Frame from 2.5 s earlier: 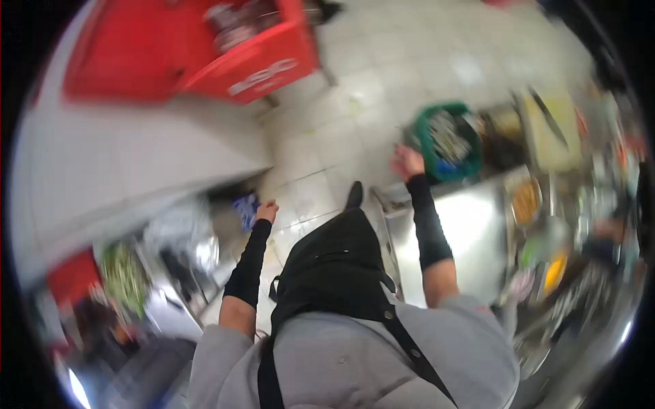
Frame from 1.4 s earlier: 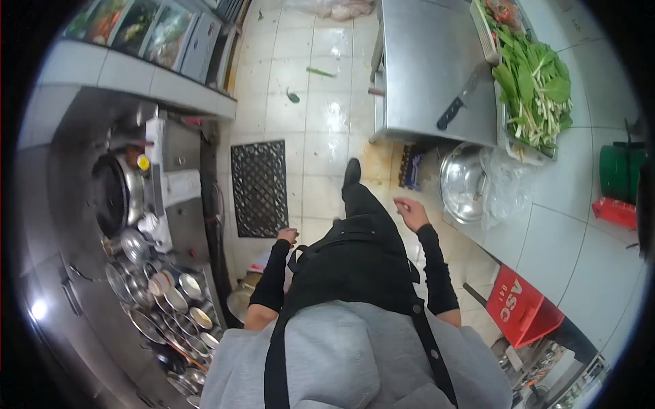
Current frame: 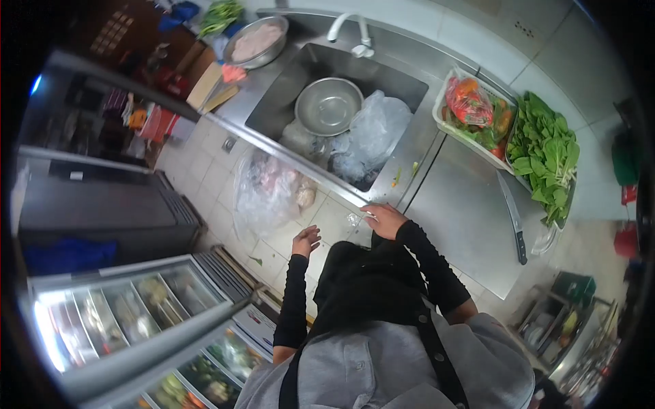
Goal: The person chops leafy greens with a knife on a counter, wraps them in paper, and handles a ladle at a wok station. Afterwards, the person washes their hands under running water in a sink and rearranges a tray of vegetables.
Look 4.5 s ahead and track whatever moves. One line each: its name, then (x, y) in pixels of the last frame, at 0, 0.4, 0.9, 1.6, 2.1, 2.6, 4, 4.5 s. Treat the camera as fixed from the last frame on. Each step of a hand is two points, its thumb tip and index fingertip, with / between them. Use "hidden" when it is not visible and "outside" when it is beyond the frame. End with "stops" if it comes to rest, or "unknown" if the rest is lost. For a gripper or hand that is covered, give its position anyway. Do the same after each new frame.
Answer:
left hand: (311, 234)/(314, 226) (304, 87)/(309, 88) (367, 59)/(367, 57) (358, 56)/(361, 66) (344, 64)/(352, 72) (340, 69)/(350, 72) (319, 87)/(321, 87) (322, 96)/(325, 96)
right hand: (367, 221)/(363, 210) (372, 171)/(372, 163) (347, 133)/(349, 130) (346, 72)/(347, 72) (335, 64)/(340, 67) (341, 76)/(339, 72) (339, 80)/(342, 78) (239, 4)/outside

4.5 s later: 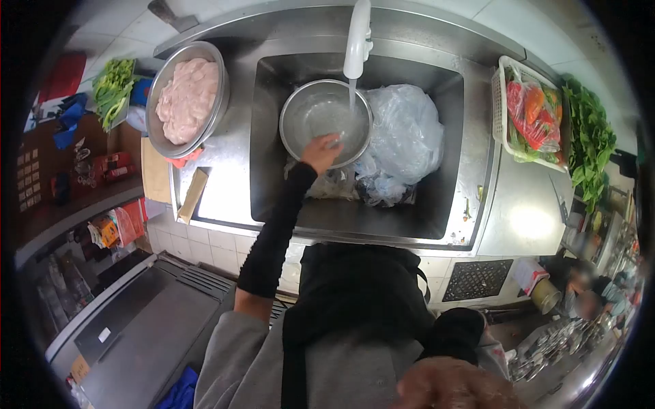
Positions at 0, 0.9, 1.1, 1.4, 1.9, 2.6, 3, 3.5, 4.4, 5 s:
left hand: (343, 146)/(339, 137) (342, 92)/(343, 91) (333, 63)/(333, 68) (363, 52)/(358, 56) (331, 78)/(317, 62) (415, 213)/(412, 211) (497, 243)/(485, 250) (533, 253)/(537, 243) (537, 318)/(537, 314) (519, 337)/(518, 334)
right hand: outside (366, 109)/(361, 103) (350, 93)/(347, 92) (363, 118)/(367, 117) (409, 202)/(414, 192) (487, 234)/(486, 224) (526, 242)/(531, 228) (550, 263)/(554, 257) (462, 323)/(461, 323) (484, 330)/(474, 331)

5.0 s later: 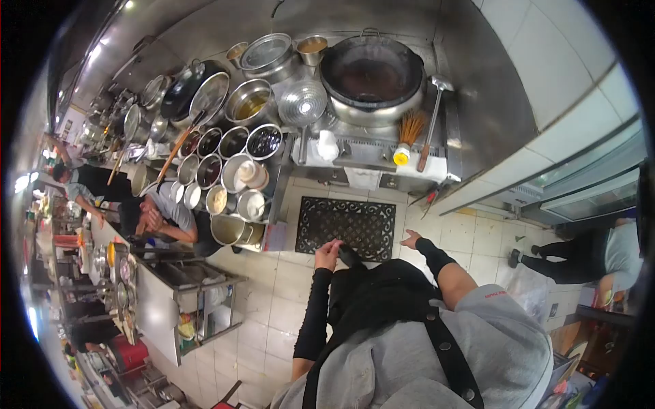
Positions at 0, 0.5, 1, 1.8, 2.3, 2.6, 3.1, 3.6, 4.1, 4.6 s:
long steel ladle with wooden grip: (433, 121) (432, 117) (442, 94) (323, 6) outside outside outside (445, 89) (440, 152) (448, 227)
left hand: (339, 245)/(337, 243) (328, 217)/(329, 214) (306, 209)/(305, 210) (311, 194)/(309, 195) (324, 147)/(321, 147) (327, 162)/(324, 161) (341, 145)/(340, 143) (325, 124)/(325, 131) (383, 176)/(391, 176) (418, 363)/(429, 365)
right hand: (398, 242)/(405, 229) (424, 152)/(427, 150) (428, 127)/(433, 132) (329, 29)/(331, 33) (326, 19)/(327, 23) (323, 17)/(324, 21) (332, 26)/(335, 31) (422, 174)/(427, 168) (399, 181)/(416, 176) (461, 307)/(473, 313)

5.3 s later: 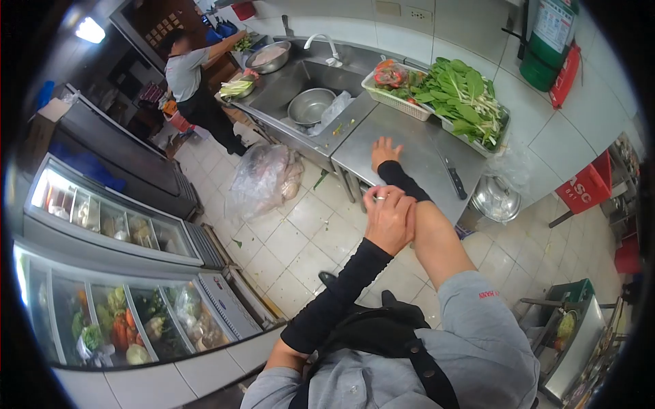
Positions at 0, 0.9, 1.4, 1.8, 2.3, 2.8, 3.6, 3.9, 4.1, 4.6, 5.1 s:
black-handled kitchen knife: (452, 174) (452, 174) (452, 174) (452, 174) (452, 174) (452, 174) (445, 174) (408, 169) (394, 89) (367, 48) (349, 25)
left hand: (410, 208)/(411, 204) (276, 136)/(279, 134) (281, 106)/(284, 105) (295, 71)/(298, 72) (311, 92)/(308, 93) (315, 115)/(320, 116) (430, 61)/(438, 59) (370, 65)/(381, 63) (326, 53)/(333, 52) unknown
right hand: (378, 157)/(378, 143) (337, 78)/(338, 81) (331, 62)/(333, 65) (329, 61)/(334, 66) (323, 92)/(324, 95) (336, 107)/(338, 105) (444, 187)/(457, 181) (414, 177)/(418, 171) (389, 85)/(393, 79) unknown

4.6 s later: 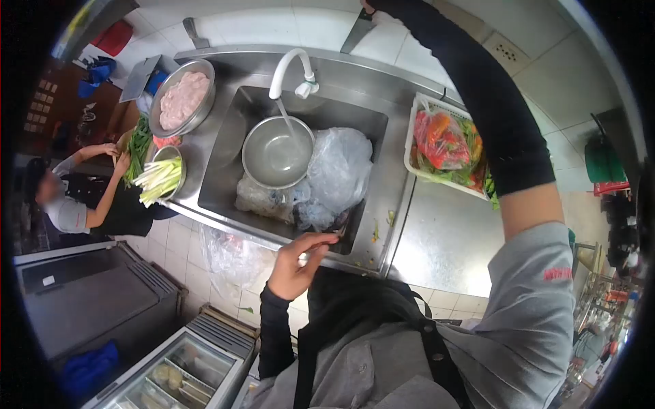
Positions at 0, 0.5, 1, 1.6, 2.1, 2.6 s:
black-handled kitchen knife: (420, 107) (342, 24) stops
metal tray of leafy greens: (493, 190) (493, 190) (493, 190) (493, 190) (518, 174) (515, 180)

